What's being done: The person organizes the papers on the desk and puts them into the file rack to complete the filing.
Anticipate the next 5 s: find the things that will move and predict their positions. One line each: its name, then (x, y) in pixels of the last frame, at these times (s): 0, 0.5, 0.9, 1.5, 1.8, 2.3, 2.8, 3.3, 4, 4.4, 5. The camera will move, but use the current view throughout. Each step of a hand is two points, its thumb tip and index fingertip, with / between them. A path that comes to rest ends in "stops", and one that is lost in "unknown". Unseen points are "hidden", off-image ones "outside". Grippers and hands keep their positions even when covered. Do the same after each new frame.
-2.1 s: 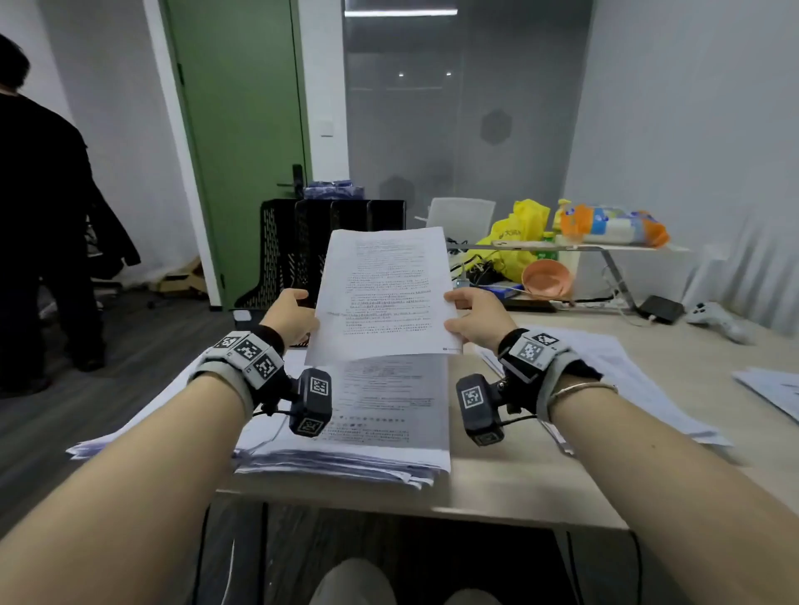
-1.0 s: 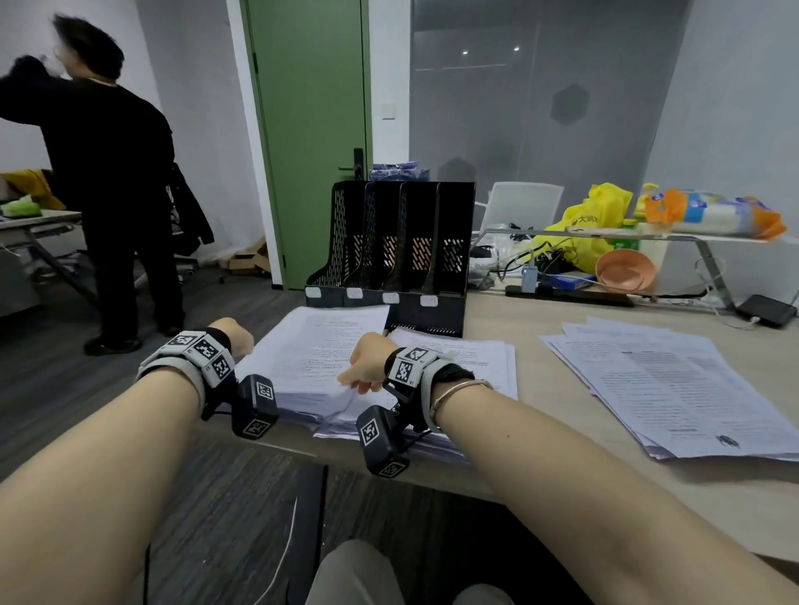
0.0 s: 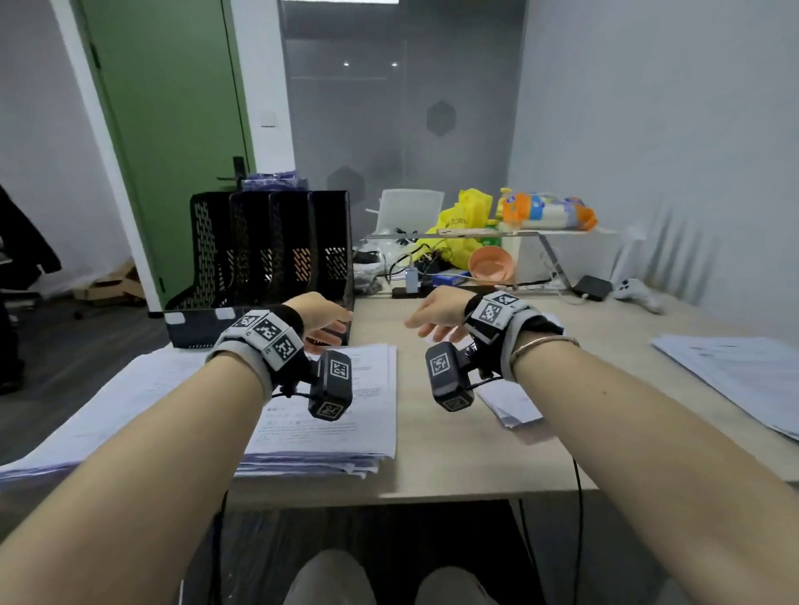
paper stack with ink scribble: (509, 397) (509, 397) (549, 354) (555, 314) (548, 262) (501, 257) (519, 276) (515, 276) (434, 325) (453, 333) (480, 346)
printed worksheet page: hidden hidden hidden hidden (534, 360) (534, 360) (534, 360) (534, 360) (528, 339) (534, 341) (620, 278)
left hand: (350, 316)/(345, 323) (476, 354)/(464, 359) (501, 368)/(483, 368) (493, 351)/(475, 348) (481, 298)/(477, 322) (455, 307)/(451, 296) (423, 305)/(425, 314) (428, 301)/(436, 311) (394, 332)/(387, 328) unknown
right hand: (404, 321)/(414, 325) (557, 343)/(574, 343) (599, 377)/(622, 383) (607, 339)/(615, 342) (604, 301)/(601, 306) (566, 316)/(565, 312) (595, 321)/(590, 323) (589, 327)/(579, 322) (554, 364)/(576, 368) (568, 379)/(577, 383) (684, 316)/(669, 307)

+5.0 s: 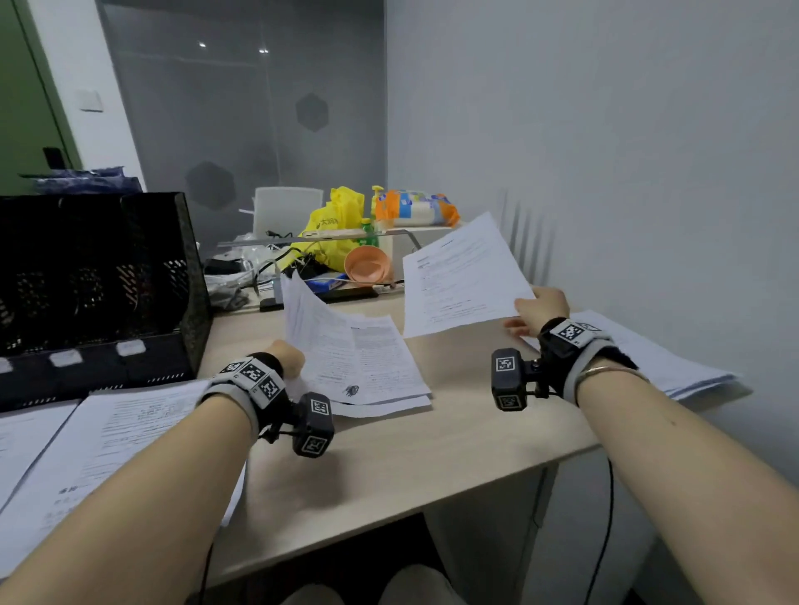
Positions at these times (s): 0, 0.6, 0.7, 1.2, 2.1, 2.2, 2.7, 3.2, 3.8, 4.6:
printed worksheet page: (462, 277) (522, 281) (541, 289) (620, 319) (612, 346) hidden hidden hidden hidden hidden
thick stack of worksheets: (655, 359) (655, 359) (655, 359) (655, 359) (688, 322) (684, 321) (679, 317) (664, 319) (674, 281) (606, 255)
left hand: (292, 364)/(287, 360) (429, 313)/(415, 300) (464, 312)/(450, 301) (560, 332)/(548, 327) (555, 354)/(531, 342) (555, 357)/(527, 344) (547, 357)/(547, 351) (535, 356)/(536, 351) (528, 320)/(520, 336) (490, 284)/(491, 267)
right hand: (522, 305)/(512, 296) (592, 306)/(583, 304) (617, 307)/(609, 304) (700, 329)/(700, 330) (662, 393)/(686, 384) (657, 389)/(677, 386) (652, 391)/(675, 373) (639, 383)/(645, 377) (650, 347)/(647, 337) (617, 313)/(654, 297)

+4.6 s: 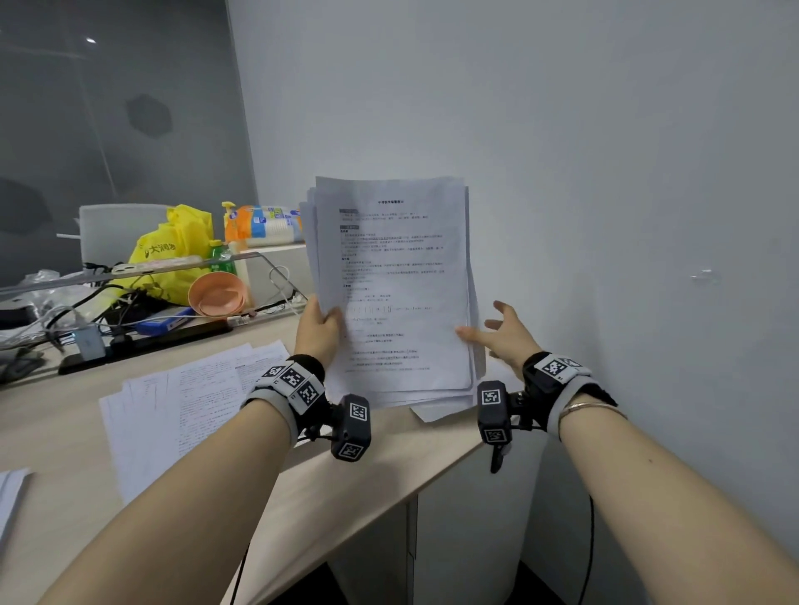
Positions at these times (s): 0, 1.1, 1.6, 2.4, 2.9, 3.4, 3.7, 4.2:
thick stack of worksheets: (393, 293) (426, 355) (419, 342) (434, 375) (434, 275) (431, 307) (425, 314) (411, 276)
left hand: (335, 312)/(336, 292) (362, 364)/(356, 363) (371, 355)/(369, 359) (384, 375)/(368, 366) (375, 294)/(364, 291) (385, 292)/(364, 295) (378, 301)/(377, 294) (369, 283)/(355, 279)
right hand: (458, 326)/(491, 304) (511, 384)/(502, 383) (486, 352)/(483, 349) (486, 391)/(477, 365) (477, 311)/(486, 296) (461, 297)/(471, 290) (455, 303)/(458, 297) (449, 312)/(449, 311)

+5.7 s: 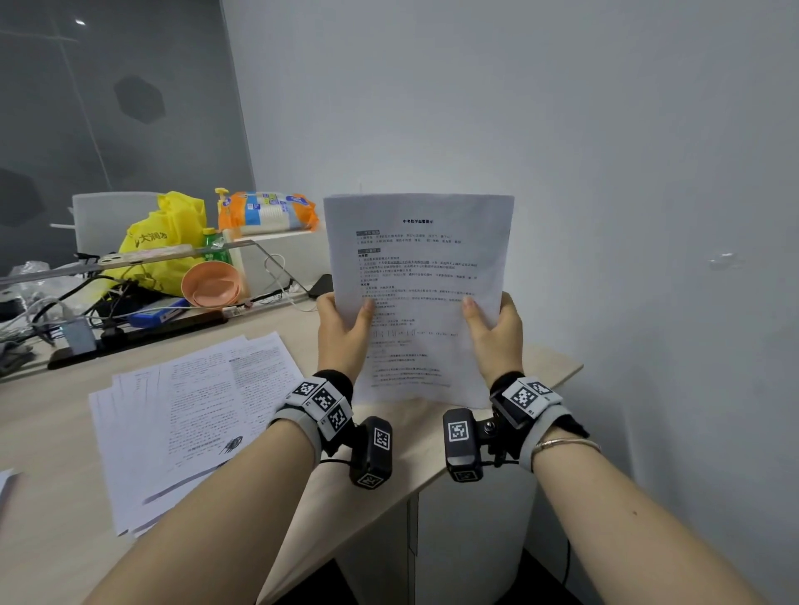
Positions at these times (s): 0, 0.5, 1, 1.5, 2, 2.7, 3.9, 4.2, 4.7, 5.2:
thick stack of worksheets: (418, 297) (422, 292) (419, 284) (358, 262) (186, 259) outside hidden outside outside outside
left hand: (369, 299)/(350, 297) (355, 294)/(363, 301) (359, 298)/(365, 292) (291, 261)/(288, 267) (89, 291)/(110, 284) outside unknown
right hand: (467, 297)/(473, 293) (485, 302)/(487, 299) (478, 306)/(486, 299) (434, 270)/(428, 274) (284, 249)/(279, 251) outside outside outside outside outside

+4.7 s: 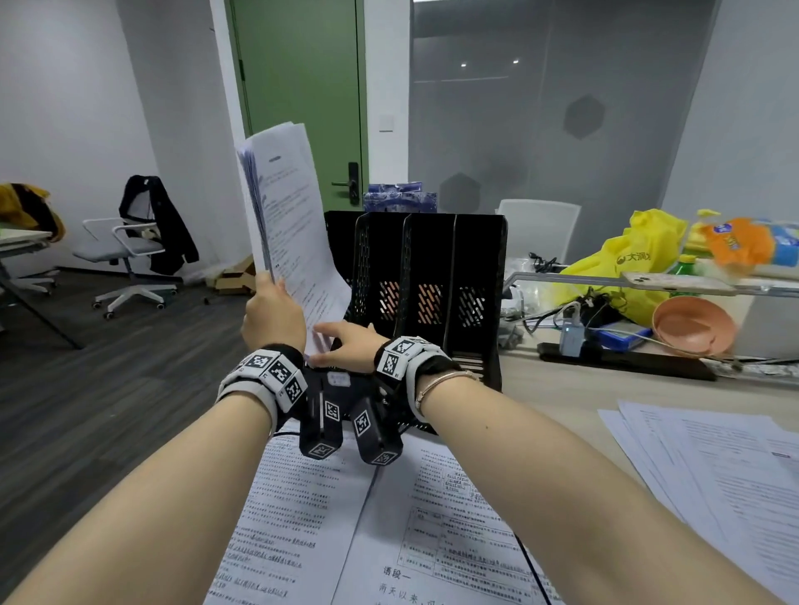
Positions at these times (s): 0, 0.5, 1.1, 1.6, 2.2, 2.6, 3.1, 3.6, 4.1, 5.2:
paper stack with ink scribble: (718, 480) (718, 480) (718, 480) (718, 480) (718, 480) (718, 480) (764, 527) (750, 513) (793, 425) (787, 376)
thick stack of worksheets: (292, 231) (298, 238) (329, 278) (335, 275) (324, 308) stops
left hand: (277, 280)/(270, 283) (288, 287)/(283, 293) (305, 340)/(303, 336) (338, 314)/(307, 278) (523, 343)/(496, 318) (656, 421)/(633, 419) (696, 498)/(669, 499) (725, 512)/(689, 491) (776, 447)/(779, 428) outside/(746, 379)
right hand: (306, 357)/(315, 328) (312, 361)/(318, 329) (320, 371)/(328, 339) (374, 360)/(384, 322) (566, 390)/(584, 383) outside outside outside outside outside

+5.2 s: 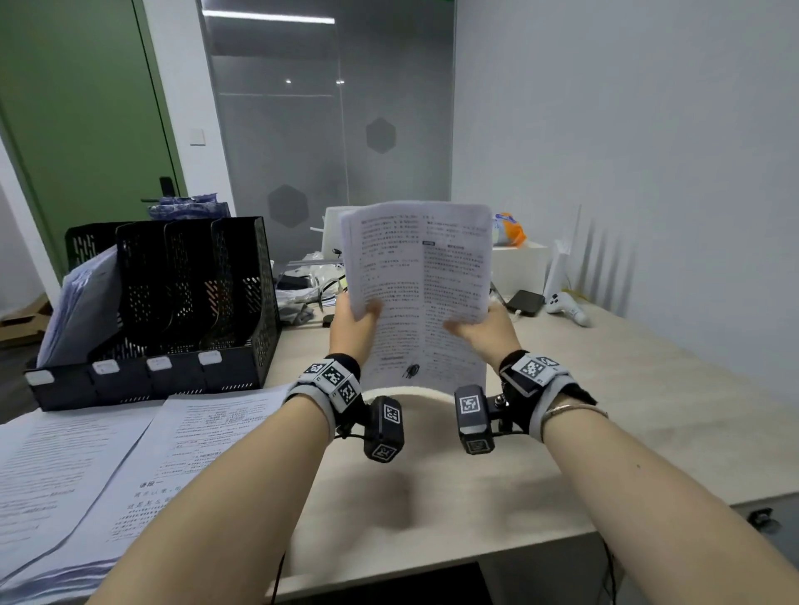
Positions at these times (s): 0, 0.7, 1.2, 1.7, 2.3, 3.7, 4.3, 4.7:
paper stack with ink scribble: (418, 297) (417, 308) (418, 312) (389, 294) (269, 286) (66, 248) (131, 262) (157, 256)
left hand: (382, 294)/(369, 297) (363, 313)/(366, 316) (366, 333)/(371, 324) (338, 318)/(350, 311) (234, 326)/(247, 327) (51, 295)/(62, 307) (107, 298)/(101, 279) (115, 303)/(111, 298)
right hand: (445, 323)/(448, 311) (455, 332)/(453, 321) (469, 341)/(463, 343) (455, 308)/(445, 301) (350, 292)/(343, 293) (124, 326)/(133, 320) (155, 338)/(152, 320) (178, 339)/(163, 325)

